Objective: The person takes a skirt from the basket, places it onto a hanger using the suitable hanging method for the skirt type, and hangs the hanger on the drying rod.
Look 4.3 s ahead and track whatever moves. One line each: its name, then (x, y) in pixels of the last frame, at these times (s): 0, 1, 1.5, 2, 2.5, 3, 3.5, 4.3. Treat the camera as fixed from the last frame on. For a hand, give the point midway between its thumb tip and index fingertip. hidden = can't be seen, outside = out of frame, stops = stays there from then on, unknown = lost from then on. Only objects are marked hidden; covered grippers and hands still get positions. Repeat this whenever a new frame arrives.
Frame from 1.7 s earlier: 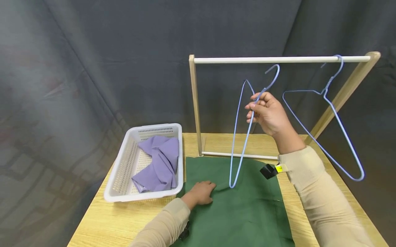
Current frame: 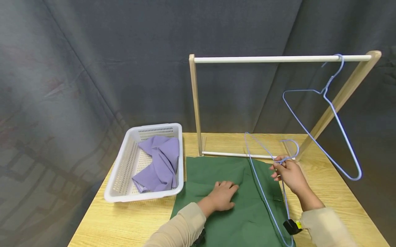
blue wire hanger: (272, 173) (291, 181) (294, 186) (296, 189) (299, 191) (299, 193) (297, 190) (289, 189)
green skirt: (233, 204) (233, 204) (233, 204) (233, 204) (231, 201) (230, 197) (227, 193) (227, 190)
left hand: (240, 197) (247, 210) (253, 214) (256, 218) (252, 210) (249, 200) (245, 193) (241, 182)
right hand: (279, 162) (298, 174) (305, 181) (307, 185) (308, 190) (307, 190) (305, 188) (297, 185)

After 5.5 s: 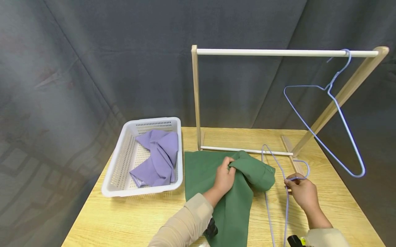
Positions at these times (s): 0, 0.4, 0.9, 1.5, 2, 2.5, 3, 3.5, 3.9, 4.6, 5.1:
blue wire hanger: (283, 185) (280, 185) (278, 186) (277, 187) (277, 187) (275, 187) (274, 187) (272, 186) (270, 185) stops
left hand: (238, 165) (239, 167) (241, 171) (243, 177) (246, 181) (246, 180) (248, 177) (250, 182) (249, 185) (238, 190) (232, 194)
right hand: (291, 182) (288, 181) (287, 181) (287, 182) (286, 182) (284, 181) (283, 180) (280, 180) (278, 180) (275, 185) (270, 189)

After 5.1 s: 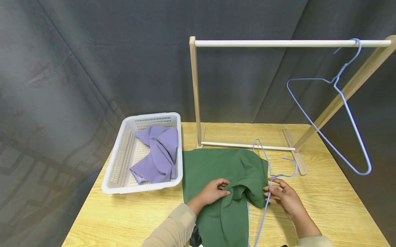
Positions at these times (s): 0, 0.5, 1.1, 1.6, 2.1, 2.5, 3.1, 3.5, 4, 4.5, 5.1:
blue wire hanger: (269, 183) (267, 183) (262, 183) (256, 184) (253, 183) (250, 183) (247, 183) (245, 182) (243, 182) stops
left hand: (233, 190) (232, 188) (229, 187) (226, 188) (223, 184) (219, 174) (221, 164) (223, 160) (226, 156) (228, 155) (231, 156)
right hand: (272, 186) (268, 195) (263, 204) (257, 207) (254, 206) (252, 206) (249, 204) (247, 203) stops

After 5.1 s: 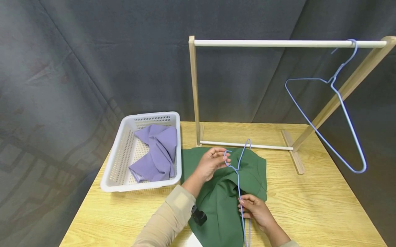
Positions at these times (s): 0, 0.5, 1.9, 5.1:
blue wire hanger: (239, 180) (241, 181) (242, 180) (231, 179)
right hand: (242, 203) (258, 203) (263, 192) unknown

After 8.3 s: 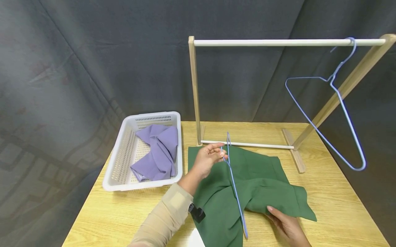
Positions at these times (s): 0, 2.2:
left hand: (227, 150) (227, 138)

